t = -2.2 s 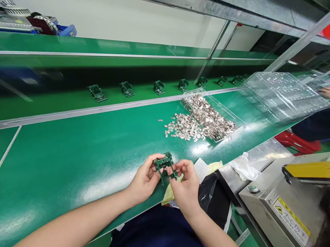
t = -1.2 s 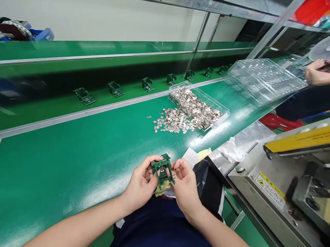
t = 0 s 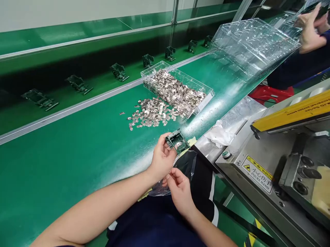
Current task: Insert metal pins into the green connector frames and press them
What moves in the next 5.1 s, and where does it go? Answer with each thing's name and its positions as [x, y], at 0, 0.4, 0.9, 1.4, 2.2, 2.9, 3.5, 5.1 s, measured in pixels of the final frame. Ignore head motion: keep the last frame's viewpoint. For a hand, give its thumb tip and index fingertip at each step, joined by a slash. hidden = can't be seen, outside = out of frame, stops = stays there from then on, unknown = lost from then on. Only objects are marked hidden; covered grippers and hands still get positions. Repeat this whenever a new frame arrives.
green connector frame: [177, 141] [178, 140] [179, 141] [173, 144] [174, 179] [259, 226] hidden outside
green connector frame: hidden hidden hidden outside outside outside outside [195, 178]
left hand: [181, 144]/[173, 137] [180, 143]/[174, 135] [180, 144]/[174, 135] [177, 146]/[170, 136] [172, 175]/[172, 162] [225, 200]/[229, 179] outside [184, 183]/[189, 155]
right hand: [166, 173]/[166, 178] [166, 170]/[165, 178] [165, 171]/[164, 178] [185, 169]/[183, 168] [175, 172]/[178, 177] [241, 244]/[259, 195] unknown

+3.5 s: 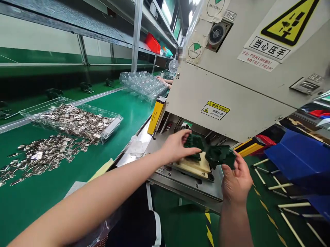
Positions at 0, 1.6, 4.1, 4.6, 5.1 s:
green connector frame: [221, 156] [193, 147] stops
green connector frame: [195, 143] [98, 190] hidden hidden hidden
left hand: [200, 150]/[193, 132] [64, 207]/[87, 176] unknown
right hand: [220, 160]/[232, 150] [202, 193]/[202, 186] unknown

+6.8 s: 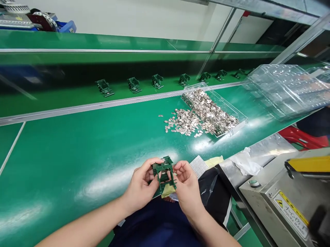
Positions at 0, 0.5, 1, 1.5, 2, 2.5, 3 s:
green connector frame: [164, 174] [194, 177] [212, 156] [213, 157] [215, 160] [227, 174] [257, 208]
left hand: [163, 174]/[163, 164] [197, 174]/[192, 163] [211, 159]/[210, 148] [209, 160]/[211, 149] [213, 165]/[211, 152] [222, 175]/[221, 164] [242, 202]/[244, 187]
right hand: [167, 172]/[175, 170] [209, 187]/[208, 185] [200, 179]/[196, 185] [187, 179]/[185, 185] [225, 182]/[221, 180] [226, 173]/[225, 176] [269, 237]/[297, 204]

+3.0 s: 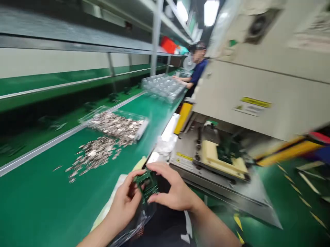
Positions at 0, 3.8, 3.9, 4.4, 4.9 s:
right hand: [151, 199]/[152, 164] [94, 161]/[99, 159] [91, 161]/[95, 160] [66, 172]/[71, 169] [88, 210]/[83, 207]

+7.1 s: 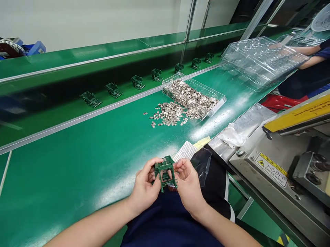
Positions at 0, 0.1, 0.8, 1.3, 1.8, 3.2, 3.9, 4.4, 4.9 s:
green connector frame: [166, 172] [167, 174] [199, 140] [199, 141] [202, 143] [184, 155] [188, 159] [270, 204] hidden
left hand: [163, 172]/[163, 162] [165, 174]/[165, 164] [200, 144]/[195, 133] [202, 144]/[197, 134] [200, 146]/[201, 135] [183, 156]/[180, 145] [186, 162]/[184, 150] [244, 196]/[263, 177] outside
right hand: [168, 171]/[178, 168] [169, 172]/[179, 170] [189, 165]/[188, 163] [187, 161]/[187, 167] [186, 164]/[187, 169] [193, 160]/[190, 159] [188, 158]/[193, 162] [290, 243]/[294, 193] unknown

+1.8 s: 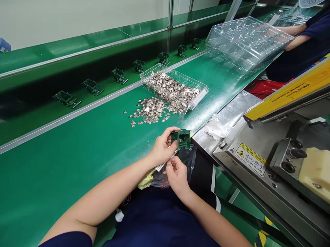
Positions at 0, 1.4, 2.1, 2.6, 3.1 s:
green connector frame: [181, 139] [158, 155] [162, 159] [237, 203] hidden
left hand: [180, 142]/[180, 130] [158, 156]/[155, 145] [160, 162]/[158, 150] [215, 194]/[234, 173] outside
right hand: [167, 162]/[169, 167] [168, 160]/[164, 158] [161, 159]/[169, 161] outside/[260, 191] unknown

